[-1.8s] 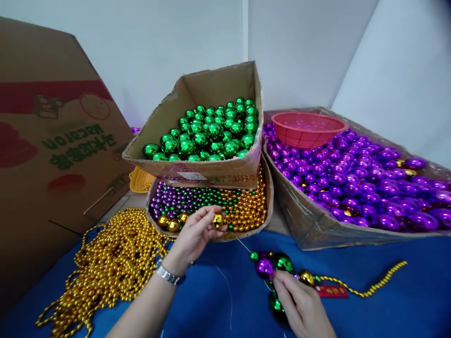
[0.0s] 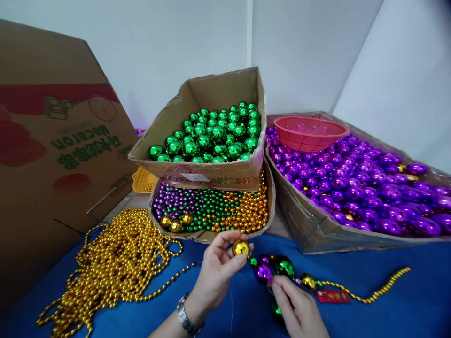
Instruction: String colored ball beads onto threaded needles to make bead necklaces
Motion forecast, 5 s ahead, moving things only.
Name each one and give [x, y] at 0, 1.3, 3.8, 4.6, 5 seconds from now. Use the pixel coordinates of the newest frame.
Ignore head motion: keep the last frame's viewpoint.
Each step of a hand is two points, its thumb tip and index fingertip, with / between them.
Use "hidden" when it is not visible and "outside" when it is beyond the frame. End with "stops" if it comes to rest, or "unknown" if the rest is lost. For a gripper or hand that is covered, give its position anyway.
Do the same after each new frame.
medium gold bead: [241, 249] [241, 250] [247, 256] [246, 252] [242, 255]
small purple bead: hidden hidden [209, 213] [228, 233] [229, 239]
left hand: [246, 256]/[240, 236] [245, 259]/[242, 240] [207, 212]/[211, 206] [227, 232]/[231, 229] [229, 239]/[232, 233]
right hand: [276, 287]/[269, 294] [278, 289]/[270, 284] [278, 288]/[267, 273] [280, 284]/[272, 268] [278, 285]/[268, 271]

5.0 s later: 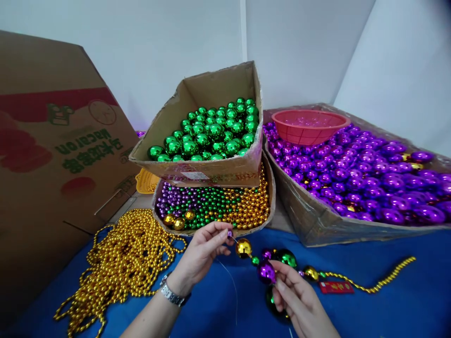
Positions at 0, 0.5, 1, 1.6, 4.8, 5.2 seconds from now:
multicolored bead necklace with red tag: [286, 260] [286, 260] [286, 260] [292, 253] [282, 265] [282, 265]
long threaded needle: [252, 257] [247, 279] [248, 261] [303, 241] hidden [246, 267]
medium gold bead: [244, 249] [247, 279] [255, 277] [250, 248] [231, 275] [231, 275]
small purple bead: [230, 234] [243, 274] [248, 261] [255, 243] [246, 274] [246, 274]
left hand: [229, 234]/[232, 228] [236, 261]/[239, 260] [237, 253]/[241, 248] [268, 251]/[269, 245] [205, 224]/[209, 212] [210, 228]/[214, 222]
right hand: [279, 277]/[270, 264] [272, 287]/[262, 273] [258, 271]/[249, 274] [383, 214]/[359, 217] unknown

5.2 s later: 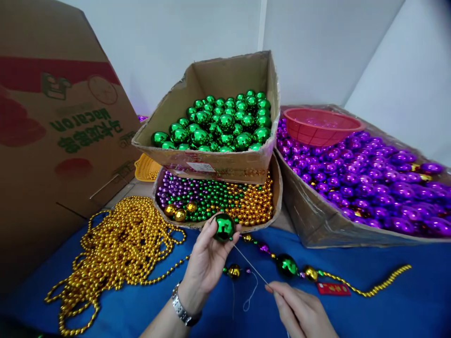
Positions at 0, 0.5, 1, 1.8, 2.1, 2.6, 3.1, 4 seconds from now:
long threaded needle: [251, 264] [258, 266] [258, 258] [258, 262] [261, 265] [260, 271] [256, 251] [259, 249]
large green bead: [223, 227] [241, 244] [221, 236] [227, 246] [241, 254] [246, 259] [266, 262] [266, 258]
left hand: [217, 222]/[220, 216] [241, 248]/[239, 226] [220, 240]/[220, 215] [232, 258]/[234, 226] [248, 274]/[243, 236] [253, 281]/[247, 243] [224, 214]/[225, 215] [239, 227]/[241, 220]
right hand: [279, 298]/[267, 291] [274, 289]/[263, 282] [291, 293]/[278, 280] [294, 288]/[279, 273] [289, 285]/[274, 273] [286, 287]/[270, 275] [290, 283]/[278, 273] [288, 281]/[277, 272]

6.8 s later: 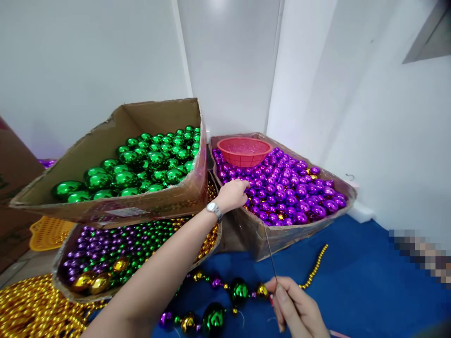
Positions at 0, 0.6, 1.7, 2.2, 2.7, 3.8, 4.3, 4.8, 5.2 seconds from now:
long threaded needle: [271, 257] [264, 255] [211, 317] [207, 327] outside [208, 316] [215, 297] stops
medium purple bead: hidden hidden [181, 288] [174, 300] [181, 327] [224, 329] [228, 313] [226, 309] [227, 308]
small green bead: hidden hidden hidden hidden hidden hidden [184, 252] [187, 273] [215, 294]
medium gold bead: [121, 267] [121, 267] [121, 267] [121, 267] [121, 267] [121, 267] [121, 267] [121, 267] [135, 268]
left hand: [246, 198]/[249, 191] [260, 203]/[261, 195] [175, 283]/[182, 276] [168, 297]/[173, 285] [178, 329]/[179, 313] [173, 250]/[174, 247] [183, 252]/[190, 247] [184, 268]/[192, 266] [161, 262]/[161, 248]
right hand: [278, 286]/[264, 291] [271, 288]/[260, 287] outside outside outside outside [241, 332]/outside [240, 328]/[234, 337] [240, 330]/[231, 327]

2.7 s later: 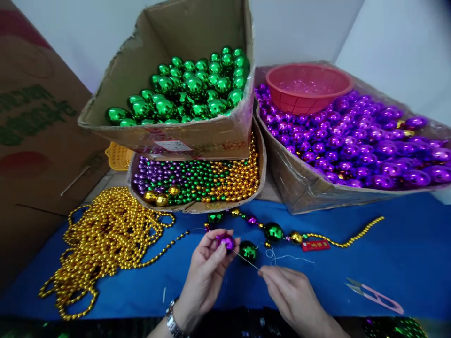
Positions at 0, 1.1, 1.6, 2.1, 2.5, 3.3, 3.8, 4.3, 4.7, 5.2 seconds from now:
long threaded needle: [246, 260] [246, 240] [254, 230] [253, 228] [254, 227] [245, 235] [245, 233] [245, 229] [249, 231] [257, 233]
medium purple bead: [227, 243] [261, 253] [267, 244] [265, 240] [266, 240] [255, 245] [257, 244] [255, 239] [257, 241] [270, 244]
small green bead: hidden hidden [225, 188] [232, 206] [254, 227] [243, 232] [244, 231] [243, 226] [247, 229] [260, 236]
medium gold bead: [173, 192] [173, 192] [173, 192] [173, 192] [185, 194] [219, 202] [223, 207] [232, 215] [237, 220] [250, 229]
left hand: [224, 244]/[224, 233] [211, 185]/[211, 183] [225, 188]/[230, 185] [229, 201]/[236, 201] [204, 192]/[202, 181] [216, 196]/[223, 192] [220, 201]/[226, 199] [232, 215]/[231, 205] [242, 223]/[238, 209] [230, 192]/[230, 192]
right hand: [269, 278]/[259, 282] [278, 269]/[270, 274] [280, 261]/[273, 264] [278, 257]/[271, 261] [279, 259]/[269, 254] [269, 260]/[261, 262] [270, 259]/[263, 264] [270, 259]/[261, 248] [269, 247]/[264, 238] [279, 243]/[274, 230]

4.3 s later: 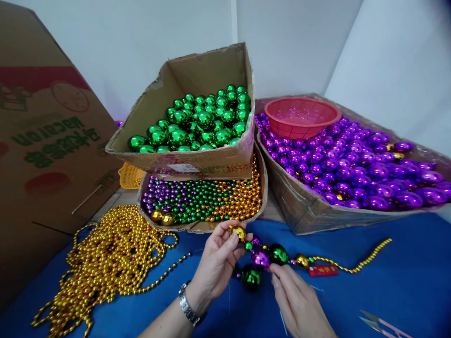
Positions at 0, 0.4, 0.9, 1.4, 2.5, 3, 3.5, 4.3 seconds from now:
long threaded needle: [251, 250] [255, 252] [262, 254] [263, 245] [260, 248] [256, 250] [256, 247] [274, 284]
medium purple bead: [261, 260] [263, 263] [276, 266] [280, 261] [276, 263] [273, 263] [273, 261] [286, 297]
small green bead: [249, 246] [253, 250] [266, 257] [267, 249] [264, 251] [260, 252] [259, 251] hidden
medium gold bead: [239, 235] [243, 240] [255, 249] [257, 240] [253, 242] [249, 243] [248, 242] [277, 286]
small purple bead: hidden hidden hidden hidden hidden [211, 213] [227, 224] [271, 279]
left hand: [239, 234]/[237, 224] [247, 243]/[244, 229] [235, 211]/[235, 211] [234, 209]/[238, 204] [184, 199]/[183, 194] [209, 211]/[211, 206] [224, 224]/[227, 219] [269, 275]/[273, 279]
right hand: [277, 283]/[267, 271] [275, 269]/[270, 260] [284, 265]/[279, 251] [290, 263]/[285, 250] [287, 265]/[283, 253] [284, 264]/[280, 253] [286, 265]/[281, 253] [293, 298]/[283, 281]

